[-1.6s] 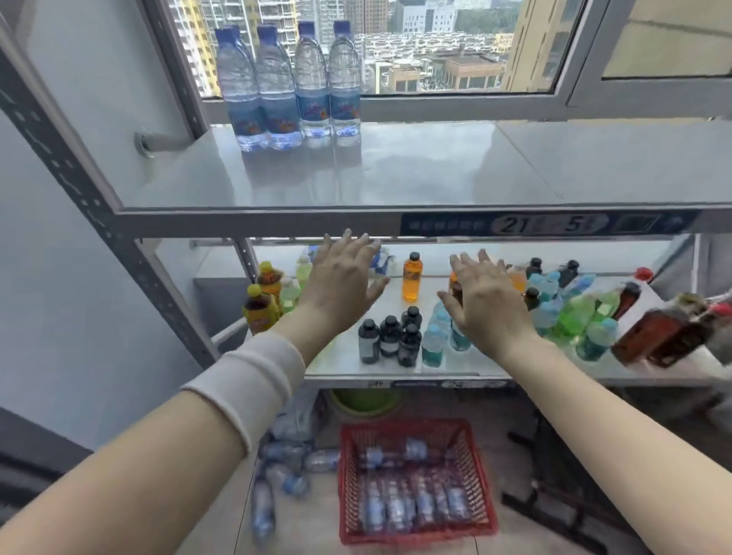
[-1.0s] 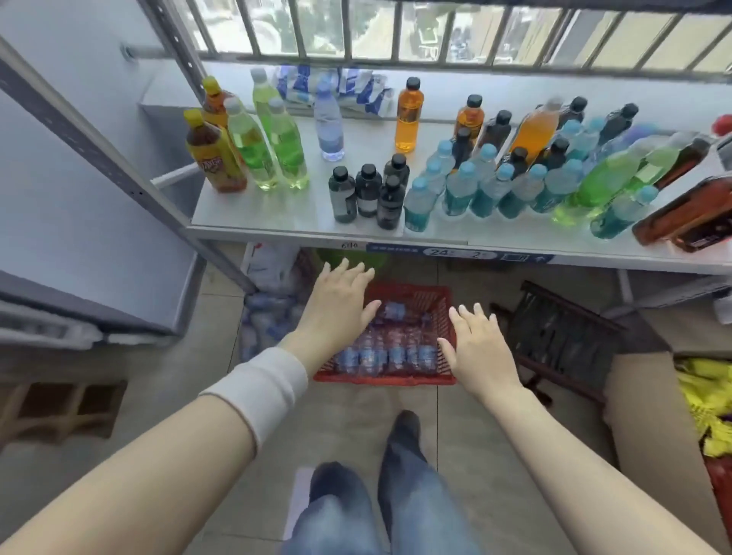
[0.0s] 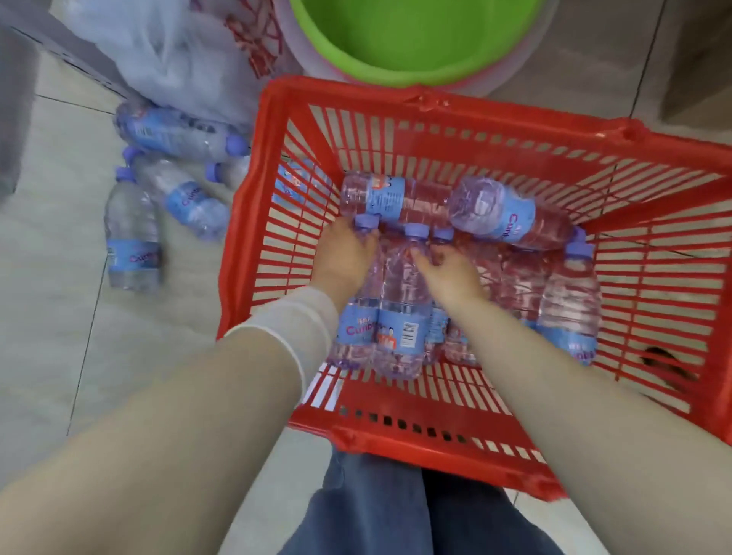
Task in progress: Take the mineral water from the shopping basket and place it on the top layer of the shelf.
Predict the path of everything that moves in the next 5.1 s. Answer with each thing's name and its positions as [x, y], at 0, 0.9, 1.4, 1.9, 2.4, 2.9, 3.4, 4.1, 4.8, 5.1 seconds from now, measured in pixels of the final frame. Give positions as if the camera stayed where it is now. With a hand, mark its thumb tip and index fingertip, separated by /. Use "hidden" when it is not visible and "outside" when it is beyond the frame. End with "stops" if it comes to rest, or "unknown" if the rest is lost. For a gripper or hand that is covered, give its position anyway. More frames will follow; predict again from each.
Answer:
clear water bottle with blue cap: [359, 300] [330, 406] hidden hidden hidden hidden hidden hidden hidden hidden
clear water bottle with blue cap: [405, 304] [524, 384] hidden hidden hidden hidden hidden hidden hidden hidden
left hand: [372, 233]/[358, 228] [323, 463]/[269, 331] unknown
right hand: [412, 245]/[417, 262] [564, 385]/[612, 336] unknown

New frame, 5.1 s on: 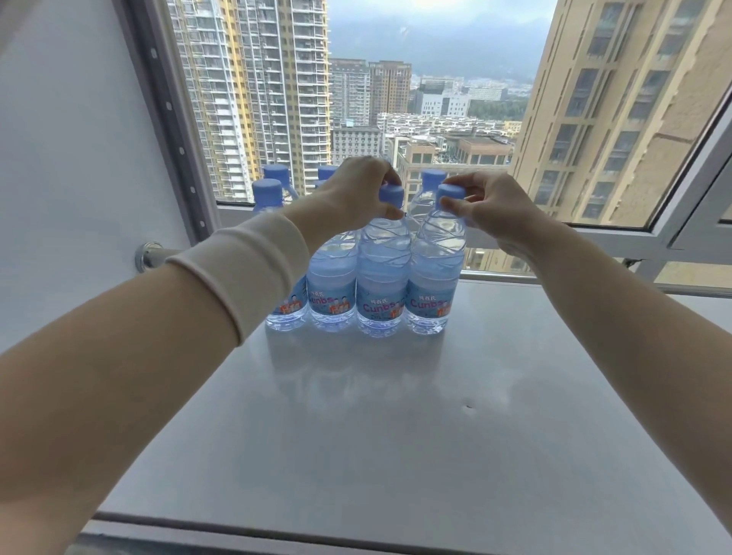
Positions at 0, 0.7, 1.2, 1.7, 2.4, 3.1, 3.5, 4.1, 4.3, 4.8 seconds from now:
left hand: [404, 212]/[397, 176] [403, 211]/[393, 179] [405, 219]/[401, 167] [622, 536]/[586, 426] outside outside outside outside outside outside
right hand: [436, 203]/[440, 181] [435, 199]/[446, 179] [455, 215]/[489, 176] outside/[731, 472] outside outside outside outside outside outside

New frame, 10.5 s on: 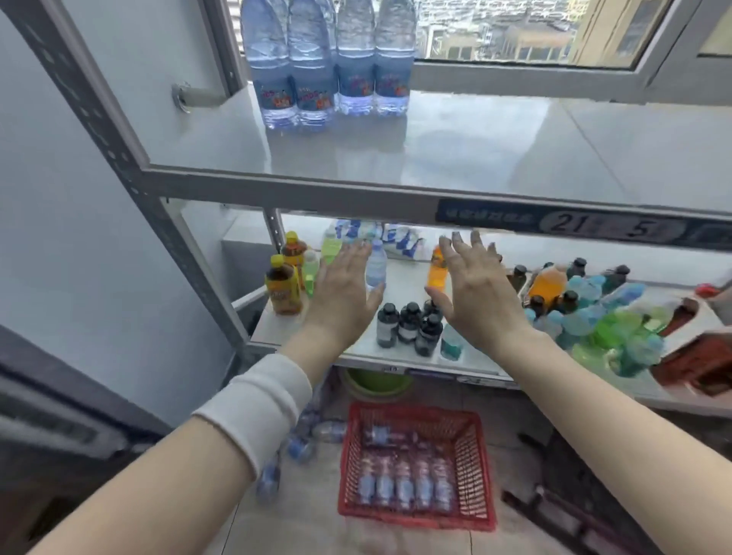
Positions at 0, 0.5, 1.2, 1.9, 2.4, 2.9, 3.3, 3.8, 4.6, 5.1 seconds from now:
clear water bottle with blue cap: [385, 481] [385, 481] [385, 481] [385, 481] [385, 481] [385, 481] [388, 477] [382, 468] [325, 444] [311, 289]
clear water bottle with blue cap: [390, 436] [390, 436] [390, 436] [387, 436] [411, 429] [433, 438] [438, 439] [441, 446] [436, 411] [457, 266]
left hand: [383, 279]/[366, 237] [390, 451]/[379, 406] [396, 488]/[386, 469] [389, 460]/[384, 456] [387, 462]/[384, 453] [391, 448]/[383, 448] [395, 450]/[388, 449] [367, 451]/[362, 445] [313, 400]/[300, 379] [322, 204]/[309, 177]
right hand: [428, 292]/[447, 241] [458, 497]/[472, 448] [453, 494]/[463, 477] [408, 434]/[409, 441] [426, 422]/[431, 426] [445, 425]/[451, 426] [446, 424]/[452, 430] [456, 441]/[463, 437] [475, 391]/[490, 376] [495, 209]/[520, 177]

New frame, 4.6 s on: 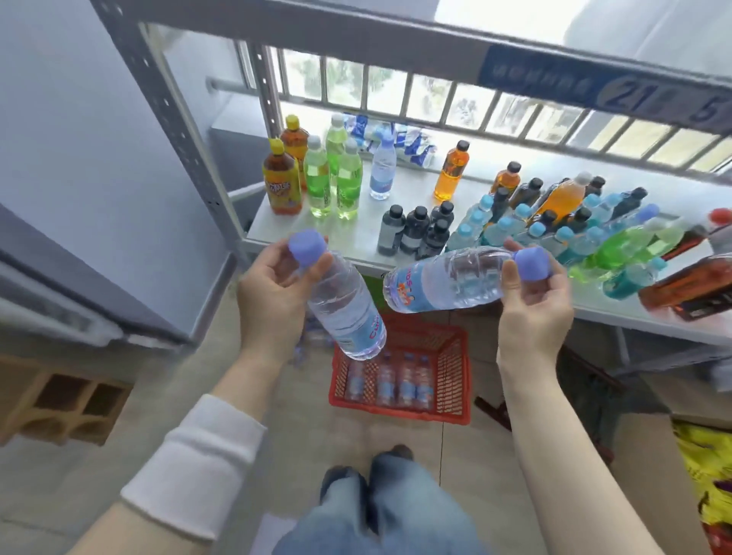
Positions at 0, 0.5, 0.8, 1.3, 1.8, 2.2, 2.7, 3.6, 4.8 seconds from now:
clear water bottle with blue cap: [343, 302] [366, 53] outside outside outside outside outside outside hidden
clear water bottle with blue cap: [460, 279] [531, 85] outside outside outside outside outside outside hidden
left hand: [332, 258]/[318, 236] outside outside outside outside outside outside outside [453, 272]/[452, 230]
right hand: [504, 261]/[521, 248] outside outside outside outside outside outside outside [487, 318]/[507, 285]

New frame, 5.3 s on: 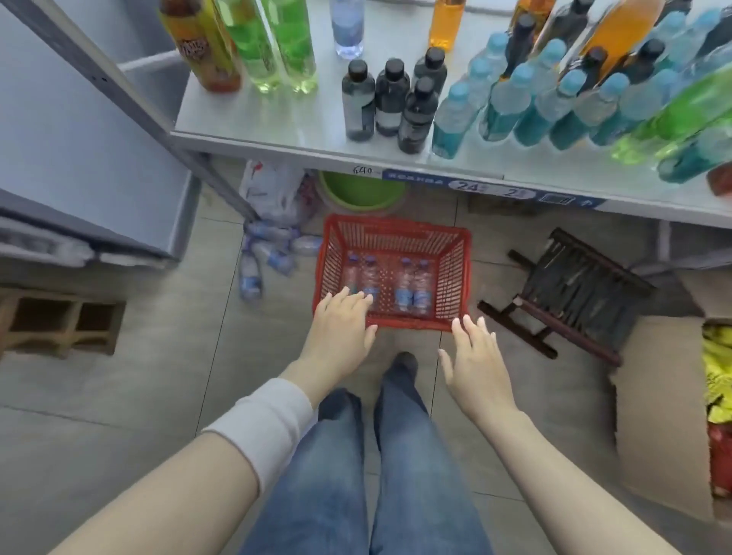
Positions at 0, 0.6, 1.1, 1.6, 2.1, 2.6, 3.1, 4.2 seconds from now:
clear water bottle with blue cap: [404, 286] [404, 286] [404, 291] [402, 290] [401, 288] [395, 284] [71, 205] hidden
clear water bottle with blue cap: [422, 288] [422, 288] [423, 292] [422, 292] [433, 270] [462, 240] [244, 68] hidden
left hand: [376, 320]/[371, 286] [402, 288]/[397, 289] [411, 268]/[404, 273] [407, 276]/[406, 272] [402, 275]/[399, 265] [380, 254]/[372, 238] outside unknown
right hand: [442, 350]/[458, 318] [426, 284]/[434, 285] [420, 267]/[425, 268] [416, 273]/[421, 271] [435, 264]/[445, 257] [475, 224]/[493, 208] outside unknown

